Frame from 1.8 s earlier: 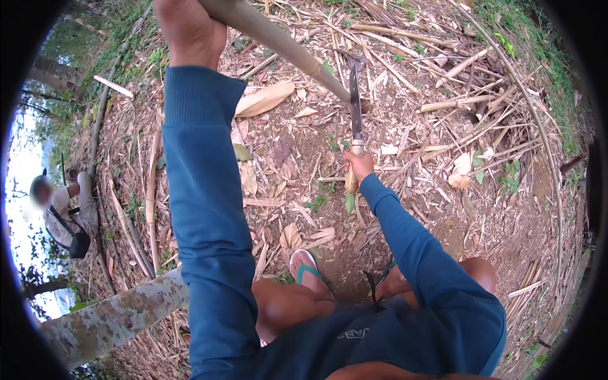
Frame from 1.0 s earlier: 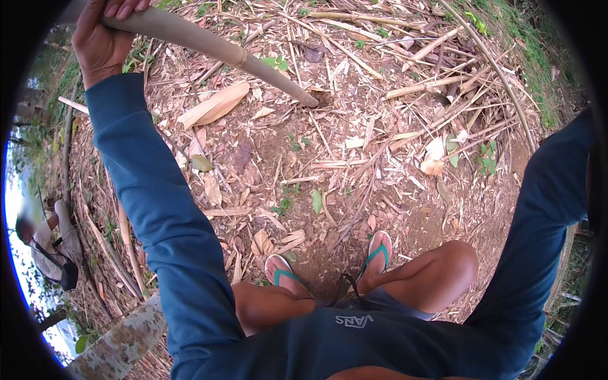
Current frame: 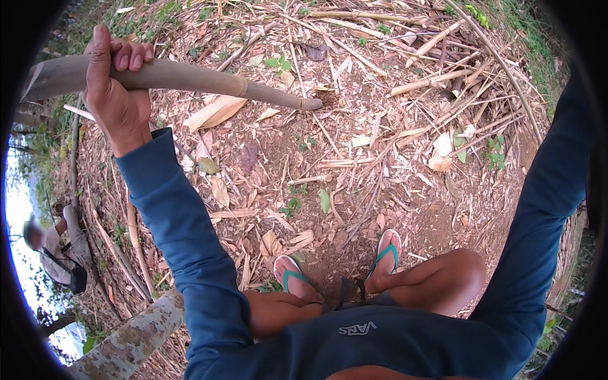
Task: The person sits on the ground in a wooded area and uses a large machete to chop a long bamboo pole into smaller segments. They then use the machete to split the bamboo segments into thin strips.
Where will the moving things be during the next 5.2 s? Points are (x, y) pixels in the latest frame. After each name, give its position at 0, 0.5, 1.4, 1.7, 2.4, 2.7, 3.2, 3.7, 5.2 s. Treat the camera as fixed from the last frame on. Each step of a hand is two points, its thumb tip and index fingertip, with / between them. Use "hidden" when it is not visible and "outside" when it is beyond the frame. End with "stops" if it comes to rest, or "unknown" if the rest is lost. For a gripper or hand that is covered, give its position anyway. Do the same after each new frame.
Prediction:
machete with wooden handle: hidden (313, 139) (260, 168) (272, 177) (331, 101) (283, 173) (289, 127) (294, 142) (303, 112)
long bamboo pole: (171, 76) (300, 63) (137, 147) (145, 145) (161, 141) (168, 136) (169, 151) (175, 154) (163, 109)
short bamboo piece: hidden hidden (281, 131) (283, 134) (294, 124) (276, 114) (268, 180) stops
left hand: (96, 41)/(111, 54) outside (85, 109)/(95, 123) (253, 21)/(244, 33) (121, 109)/(127, 123) (131, 99)/(137, 112) (138, 113)/(140, 128) (138, 115)/(143, 132) (167, 91)/(154, 83)

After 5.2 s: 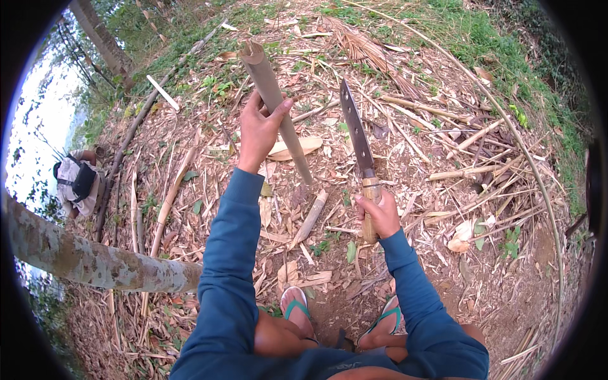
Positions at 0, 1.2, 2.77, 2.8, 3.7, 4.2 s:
machete with wooden handle: (364, 160) (350, 112) (365, 115) (365, 112) (517, 103) (387, 103)
long bamboo pole: (278, 112) (312, 124) (340, 121) (341, 119) (335, 119) (347, 108)
left hand: (289, 102)/(279, 93) (321, 124)/(316, 110) (347, 138)/(335, 128) (347, 139)/(335, 130) (342, 141)/(330, 134) (353, 129)/(340, 120)
right hand: (358, 198)/(359, 195) (352, 159)/(353, 159) (366, 170)/(371, 171) (367, 171)/(371, 171) (421, 135)/(428, 133) (381, 163)/(389, 164)

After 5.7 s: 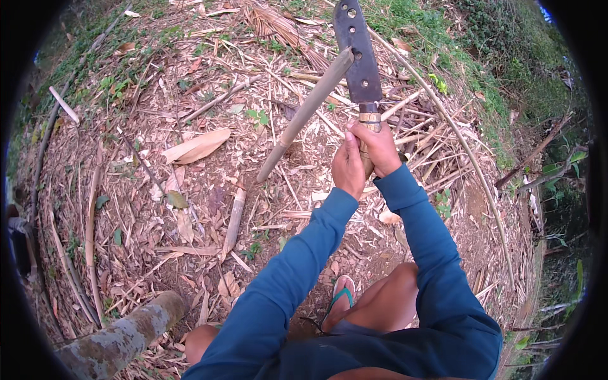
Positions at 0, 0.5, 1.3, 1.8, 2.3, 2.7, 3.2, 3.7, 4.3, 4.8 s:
machete with wooden handle: (365, 87) (395, 111) (397, 123) (330, 121) (348, 121) (358, 122) (389, 132) (348, 123) (444, 149) (357, 146)
long bamboo pole: (309, 106) (320, 124) (294, 110) (296, 108) (312, 111) (328, 115) (344, 126) (326, 108) (379, 124) (346, 111)
left hand: (340, 147)/(351, 145) (363, 164)/(379, 170) (316, 129)/(287, 116) (293, 157)/(274, 141) (307, 113)/(293, 105) (335, 183)/(338, 173) (372, 164)/(371, 179) (327, 165)/(341, 170) (305, 203)/(313, 202) (316, 216)/(318, 220)
right hand: (354, 130)/(357, 133) (380, 147)/(383, 154) (385, 102)/(374, 106) (329, 177)/(333, 172) unknown

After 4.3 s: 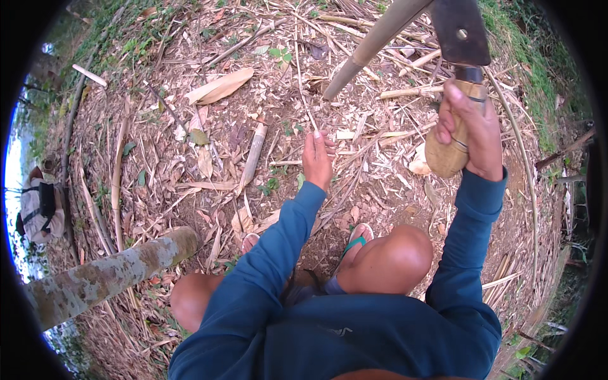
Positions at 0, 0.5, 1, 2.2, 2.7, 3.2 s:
machete with wooden handle: (465, 66) (371, 70) (535, 118) (494, 96) (396, 76) hidden
long bamboo pole: (382, 33) (355, 32) hidden hidden (390, 42) hidden
left hand: (319, 133)/(329, 134) (334, 152)/(338, 157) (328, 150)/(331, 155) (319, 156)/(321, 160) (327, 159)/(328, 163) (330, 156)/(331, 161)
right hand: (423, 79)/(421, 90) (368, 98)/(369, 102) (570, 94)/(551, 88) (467, 80)/(469, 77) (381, 103)/(383, 106) (479, 75)/(477, 71)

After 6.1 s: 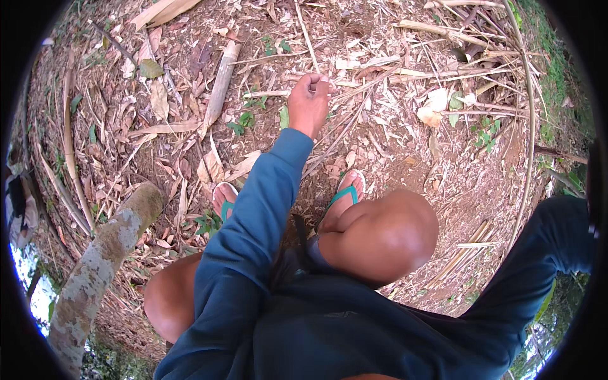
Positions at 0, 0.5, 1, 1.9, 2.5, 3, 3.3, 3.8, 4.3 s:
machete with wooden handle: hidden (460, 7) hidden hidden (438, 10) (441, 69) (474, 104) (428, 112) (392, 100)
long bamboo pole: hidden outside hidden hidden outside outside (464, 27) (415, 57) (397, 26)
left hand: (328, 79)/(327, 82) (320, 93)/(318, 94) (334, 84)/(333, 87) (353, 86)/(349, 90) (330, 86)/(322, 79) (320, 56)/(304, 41) (268, 14)/outside (245, 23)/(242, 12) (252, 70)/(243, 63)
right hand: (536, 57)/(530, 49) (442, 10)/(440, 14) (521, 32)/(508, 23) unknown

